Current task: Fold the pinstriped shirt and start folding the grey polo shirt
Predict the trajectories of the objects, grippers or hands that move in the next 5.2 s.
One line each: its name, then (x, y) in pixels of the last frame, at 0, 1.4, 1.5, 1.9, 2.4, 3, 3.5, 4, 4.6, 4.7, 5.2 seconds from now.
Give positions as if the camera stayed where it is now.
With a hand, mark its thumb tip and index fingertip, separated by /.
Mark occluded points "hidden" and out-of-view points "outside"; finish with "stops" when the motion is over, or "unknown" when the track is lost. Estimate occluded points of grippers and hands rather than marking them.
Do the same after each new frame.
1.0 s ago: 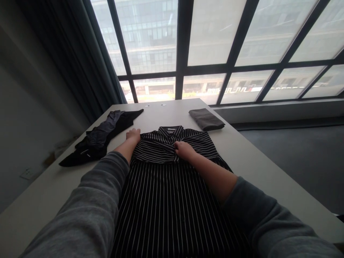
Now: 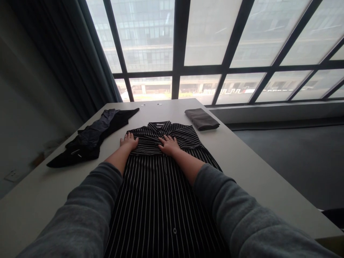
black pinstriped shirt: (160, 179) (166, 178) (167, 181) (166, 181) (167, 184) (166, 183) (166, 183) (158, 186) (161, 175) (160, 175) (156, 180)
left hand: (137, 137)/(132, 133) (115, 242)/(124, 213) (113, 247)/(122, 217) outside/(110, 240) outside/(101, 257) (144, 196)/(144, 183) (158, 189)/(158, 174) (97, 226)/(97, 216) (94, 239)/(95, 241) (93, 237)/(96, 240) (100, 227)/(103, 228)

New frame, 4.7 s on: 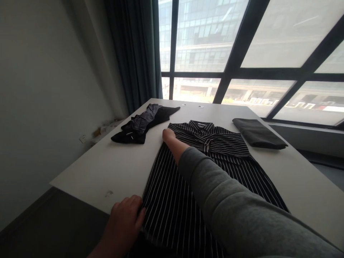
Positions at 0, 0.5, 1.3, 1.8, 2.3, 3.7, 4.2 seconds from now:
black pinstriped shirt: (202, 179) (201, 183) (217, 191) (216, 193) stops
left hand: (140, 208)/(141, 211) (154, 203)/(156, 205) (187, 256)/(191, 241) outside/(182, 251) outside (159, 254)/outside outside
right hand: (162, 136)/(165, 134) (171, 125)/(172, 126) (191, 145)/(191, 139) (190, 149)/(189, 142) (191, 149)/(189, 142) stops

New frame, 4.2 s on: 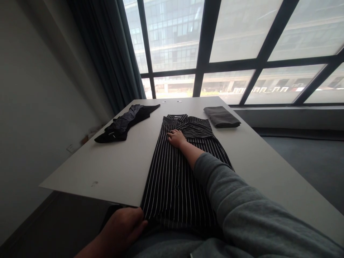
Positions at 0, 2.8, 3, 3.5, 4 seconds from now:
left hand: (141, 219)/(138, 225) (191, 213)/(190, 212) (188, 214)/(191, 210) (182, 206)/(182, 203) (174, 214)/(180, 203)
right hand: (168, 137)/(167, 133) (177, 129)/(178, 126) (176, 130)/(177, 127) (179, 140)/(179, 134) (177, 164)/(174, 151)

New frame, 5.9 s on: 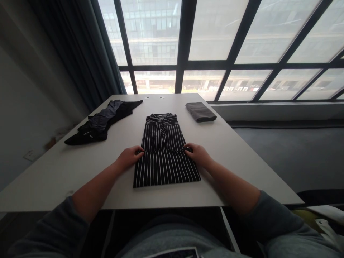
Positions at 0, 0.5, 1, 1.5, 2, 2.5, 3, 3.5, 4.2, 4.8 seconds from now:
black pinstriped shirt: (164, 150) (164, 149) (164, 150) (165, 161) (165, 163) (165, 159) (166, 164) (166, 167) stops
left hand: (143, 153)/(144, 152) (144, 152)/(146, 149) (159, 178)/(165, 163) (145, 136)/(146, 132) (152, 123)/(149, 118) (152, 116)/(150, 115) (145, 136)/(148, 132) (143, 142)/(148, 144) (152, 133)/(154, 133) (152, 128)/(152, 129)
right hand: (186, 151)/(184, 148) (182, 154)/(178, 150) (173, 177)/(166, 161) (178, 139)/(176, 133) (174, 121)/(173, 120) (175, 114)/(175, 113) (183, 136)/(181, 131) (191, 143)/(180, 142) (178, 132)/(178, 132) (175, 129)/(172, 126)

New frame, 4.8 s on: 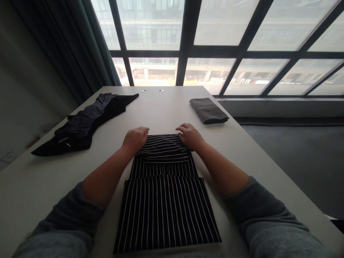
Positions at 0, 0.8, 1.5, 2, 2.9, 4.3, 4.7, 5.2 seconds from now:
black pinstriped shirt: (166, 188) (166, 188) (166, 187) (165, 187) (162, 242) (164, 170) (165, 170) (168, 179)
left hand: (148, 134)/(149, 133) (140, 137)/(142, 137) (151, 137)/(151, 135) (146, 143)/(144, 134) (118, 230)/(134, 226) (162, 155)/(161, 145) (155, 153)/(154, 144) (158, 153)/(153, 151)
right hand: (178, 134)/(174, 130) (169, 148)/(165, 138) (168, 147)/(164, 138) (173, 143)/(171, 134) (211, 219)/(200, 217) (166, 161)/(164, 148) (178, 152)/(178, 142) (182, 154)/(182, 149)

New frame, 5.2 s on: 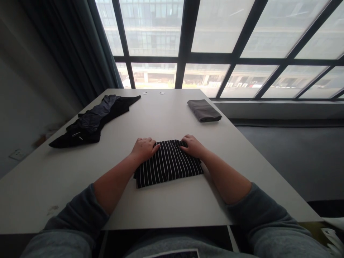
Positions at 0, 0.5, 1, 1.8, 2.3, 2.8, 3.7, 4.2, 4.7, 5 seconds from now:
black pinstriped shirt: (168, 162) (167, 160) (164, 159) (183, 87) (205, 107) stops
grey polo shirt: (95, 115) (95, 115) (95, 115) (95, 115) (95, 115) (95, 115) (86, 110) (158, 127) (151, 144) (153, 145)
left hand: (160, 146)/(155, 145) (162, 142)/(161, 143) (157, 141)/(156, 145) (147, 137)/(149, 137) (146, 138)/(148, 138) (147, 139)/(149, 138) (78, 88)/(74, 92) (162, 133)/(162, 133) (160, 157)/(166, 152) (158, 149)/(161, 149)
right hand: (180, 147)/(180, 143) (182, 144)/(184, 129) (181, 150)/(172, 144) (195, 73)/(197, 78) (208, 114)/(214, 111) (210, 121)/(216, 115) (181, 152)/(177, 150) (175, 160)/(177, 138) (181, 156)/(172, 153) (183, 153)/(178, 152)

